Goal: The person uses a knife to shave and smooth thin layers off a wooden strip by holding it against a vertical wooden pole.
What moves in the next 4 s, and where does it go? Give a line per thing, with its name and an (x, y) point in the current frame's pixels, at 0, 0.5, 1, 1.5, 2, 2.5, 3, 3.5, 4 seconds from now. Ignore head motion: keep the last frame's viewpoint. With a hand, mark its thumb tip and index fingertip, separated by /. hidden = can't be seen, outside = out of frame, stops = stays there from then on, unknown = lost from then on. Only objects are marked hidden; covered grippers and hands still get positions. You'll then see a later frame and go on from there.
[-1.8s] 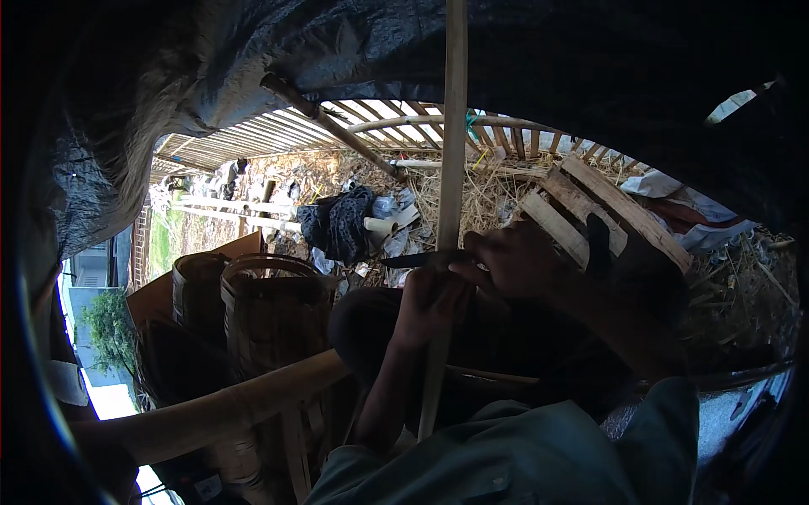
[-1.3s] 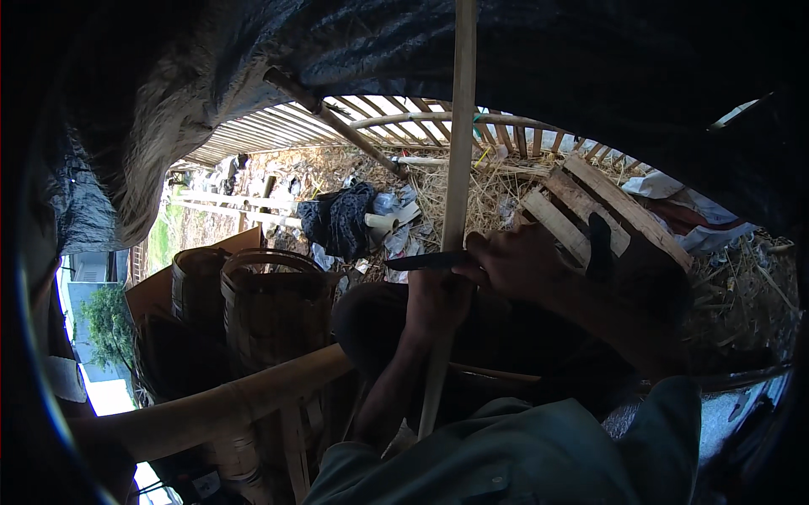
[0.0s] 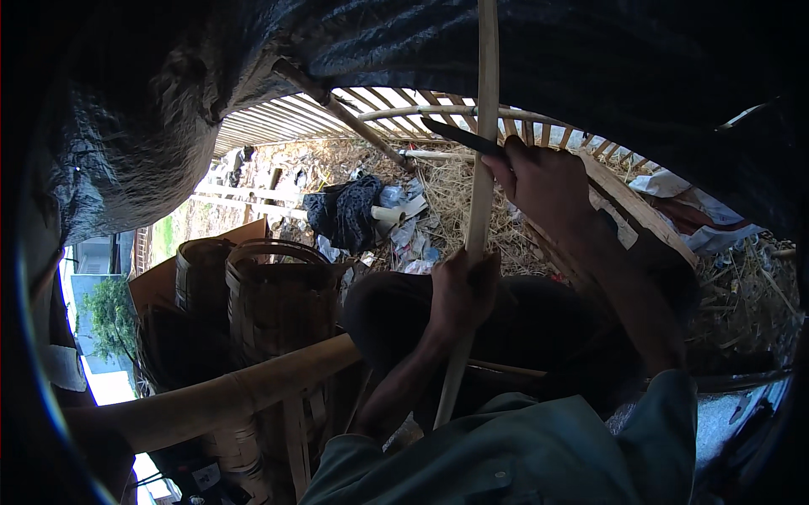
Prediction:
long flat bamboo strip: (478, 227) (466, 232) (467, 217) (468, 223) (466, 213) (462, 225) (465, 221) (466, 216) (463, 222)
knife with pink handle: (478, 144) (451, 217) (456, 242) (455, 247) (455, 232) (465, 207) (452, 251) (457, 238) (450, 261)
left hand: (497, 254)/(484, 263) (481, 255)/(476, 259) (476, 256)/(480, 262) (471, 260)/(482, 258) (469, 251)/(474, 259) (475, 250)/(473, 257) (473, 261)/(475, 259) (450, 245)/(466, 254) (454, 253)/(466, 249)
right hand: (482, 162)/(511, 164) (472, 228)/(487, 216) (474, 251)/(493, 239) (463, 258)/(485, 244) (461, 241)/(488, 227) (479, 216)/(499, 212) (469, 260)/(496, 244) (469, 246)/(497, 239) (467, 267)/(497, 256)

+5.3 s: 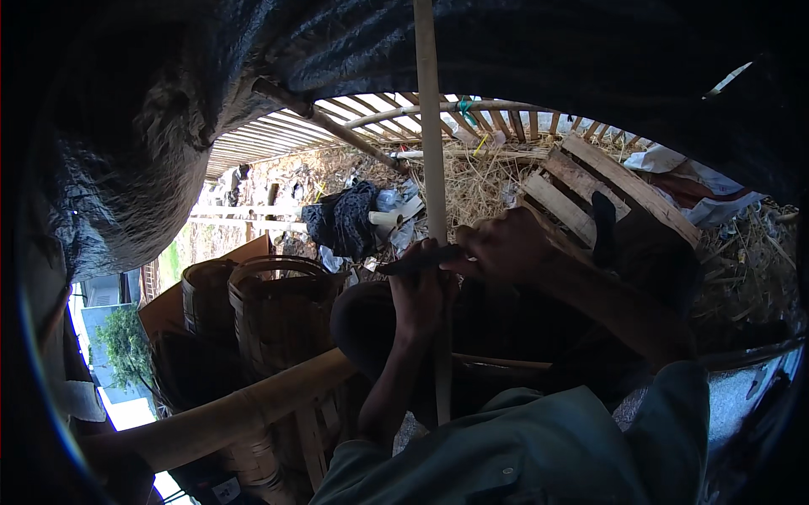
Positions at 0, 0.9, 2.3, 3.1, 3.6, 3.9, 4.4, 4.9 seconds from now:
long flat bamboo strip: (437, 225) (446, 222) (464, 219) (481, 210) (473, 210) (459, 212) (449, 198) (447, 217)
knife with pink handle: (432, 258) (439, 242) (469, 203) (490, 59) (484, 136) (482, 155) (465, 218) (485, 160)
left hand: (427, 243)/(444, 248) (437, 242)/(452, 260) (463, 234)/(470, 249) (484, 244)/(482, 262) (482, 242)/(479, 245) (473, 234)/(437, 207) (465, 231)/(459, 217) (416, 223)/(424, 213)
right hand: (445, 265)/(471, 241) (453, 251)/(483, 231) (472, 207)/(487, 194) (496, 68)/(511, 74) (497, 143)/(512, 136) (493, 164)/(514, 150) (480, 230)/(499, 200) (493, 173)/(520, 157)

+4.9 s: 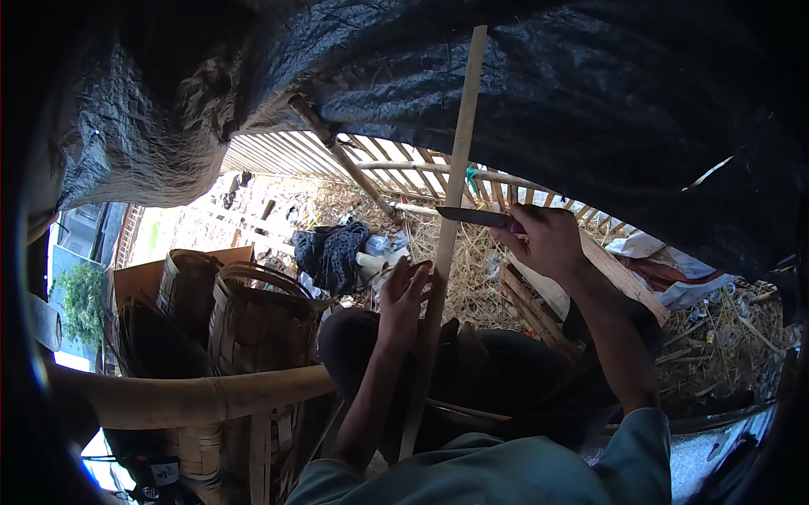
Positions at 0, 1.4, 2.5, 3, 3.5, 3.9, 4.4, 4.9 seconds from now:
long flat bamboo strip: (442, 263) (437, 259) (433, 273) (426, 272) (439, 265) (435, 255) (433, 260) (428, 266)
knife with pink handle: (487, 218) (454, 270) (429, 312) (426, 302) (449, 226) (435, 271) (425, 290) (425, 294)
left hand: (416, 262)/(423, 256) (420, 275)/(440, 290) (430, 289)/(435, 310) (425, 286)/(429, 303) (427, 280)/(436, 304) (426, 277)/(440, 290) (427, 272)/(439, 287) (427, 275)/(435, 292)
right hand: (492, 230)/(516, 221) (465, 279)/(478, 276) (435, 319)/(459, 305) (429, 306)/(456, 294) (451, 233)/(475, 235) (439, 278)/(464, 268) (431, 299)/(451, 283) (423, 302)/(454, 286)

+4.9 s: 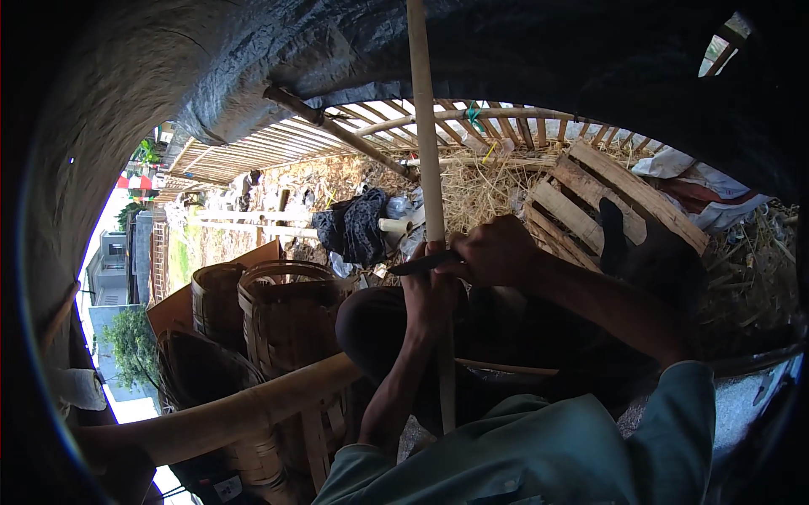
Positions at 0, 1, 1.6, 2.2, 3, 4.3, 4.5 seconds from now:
long flat bamboo strip: (435, 229) (427, 227) (428, 220) (436, 221) (448, 220) (491, 249) (493, 252)
knife with pink handle: (437, 260) (430, 246) (434, 229) (438, 238) (448, 170) (485, 172) (486, 181)
left hand: (434, 240)/(449, 256) (421, 240)/(440, 256) (420, 236)/(437, 268) (438, 245)/(451, 270) (438, 245)/(458, 273) (469, 181)/(468, 178) (424, 169)/(442, 175)
right hand: (436, 271)/(469, 245) (432, 253)/(466, 237) (441, 233)/(470, 233) (445, 239)/(484, 230) (456, 175)/(488, 190) (500, 174)/(506, 207) (498, 177)/(502, 209)

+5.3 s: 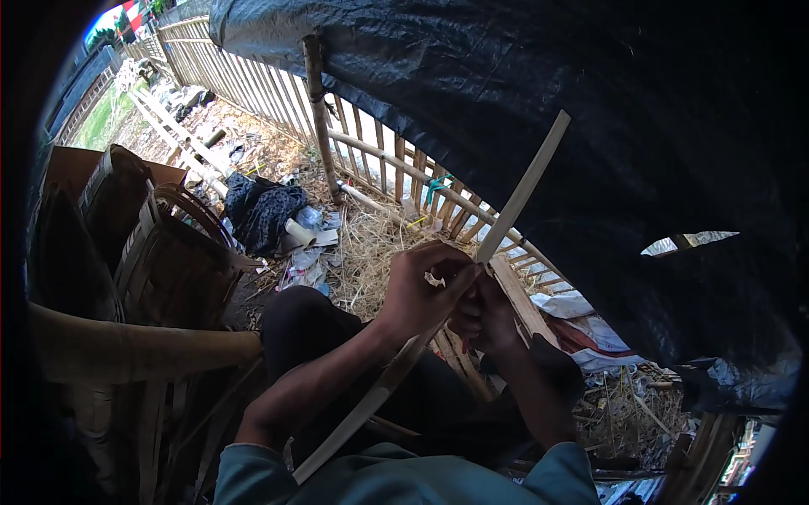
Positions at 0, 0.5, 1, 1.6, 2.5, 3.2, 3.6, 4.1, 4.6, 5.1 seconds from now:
long flat bamboo strip: (432, 326) (431, 330) (431, 334) (431, 335) (431, 327) (461, 286) (456, 272) (458, 274) (462, 274) (461, 266)
knife with pink handle: (480, 268) (482, 253) (480, 254) (475, 255) (459, 269) (490, 261) (498, 250) (508, 234) (514, 215) (497, 220)
left hand: (472, 267)/(471, 263) (469, 270)/(467, 266) (466, 269)/(468, 266) (462, 264)/(462, 261) (398, 201)/(411, 217) (459, 289)/(452, 306) (458, 269)/(449, 293) (459, 272)/(449, 297) (464, 282)/(450, 296) (460, 274)/(451, 290)
right hand: (486, 258)/(470, 289) (487, 262)/(468, 279) (487, 266)/(463, 283) (480, 267)/(459, 286) (468, 278)/(455, 307) (497, 267)/(489, 280) (458, 284)/(448, 301) (526, 240)/(513, 246) (526, 221)/(521, 232) (510, 228)/(505, 232)

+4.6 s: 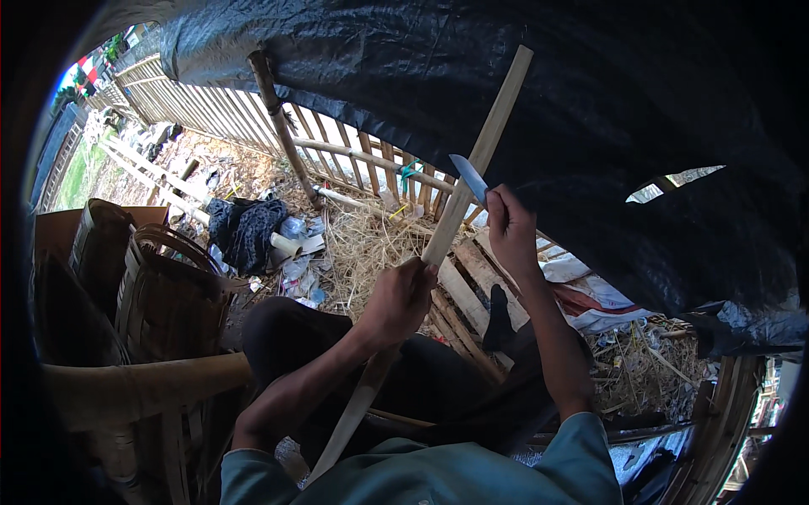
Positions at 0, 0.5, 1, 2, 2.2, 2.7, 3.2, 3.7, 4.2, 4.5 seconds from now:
long flat bamboo strip: (432, 256) (430, 249) (420, 243) (424, 240) (419, 231) (413, 240) (403, 244) (411, 246) (391, 239) (403, 241)
knife with pink handle: (478, 187) (460, 195) (421, 263) (420, 254) (412, 242) (426, 221) (393, 264) (432, 203) (388, 261) (382, 270)
left hand: (434, 264)/(425, 281) (429, 256)/(424, 274) (415, 244)/(416, 278) (422, 264)/(415, 280) (414, 257)/(410, 275) (411, 250)/(414, 273) (395, 251)/(400, 277) (405, 251)/(397, 290) (385, 274)/(386, 262) (408, 266)/(397, 272)
right hand: (491, 190)/(490, 203) (474, 200)/(471, 206) (437, 256)/(444, 252) (420, 260)/(437, 258) (414, 250)/(435, 247) (437, 229)/(449, 234) (397, 273)/(417, 264) (437, 213)/(447, 217) (399, 272)/(418, 261) (392, 281)/(409, 266)

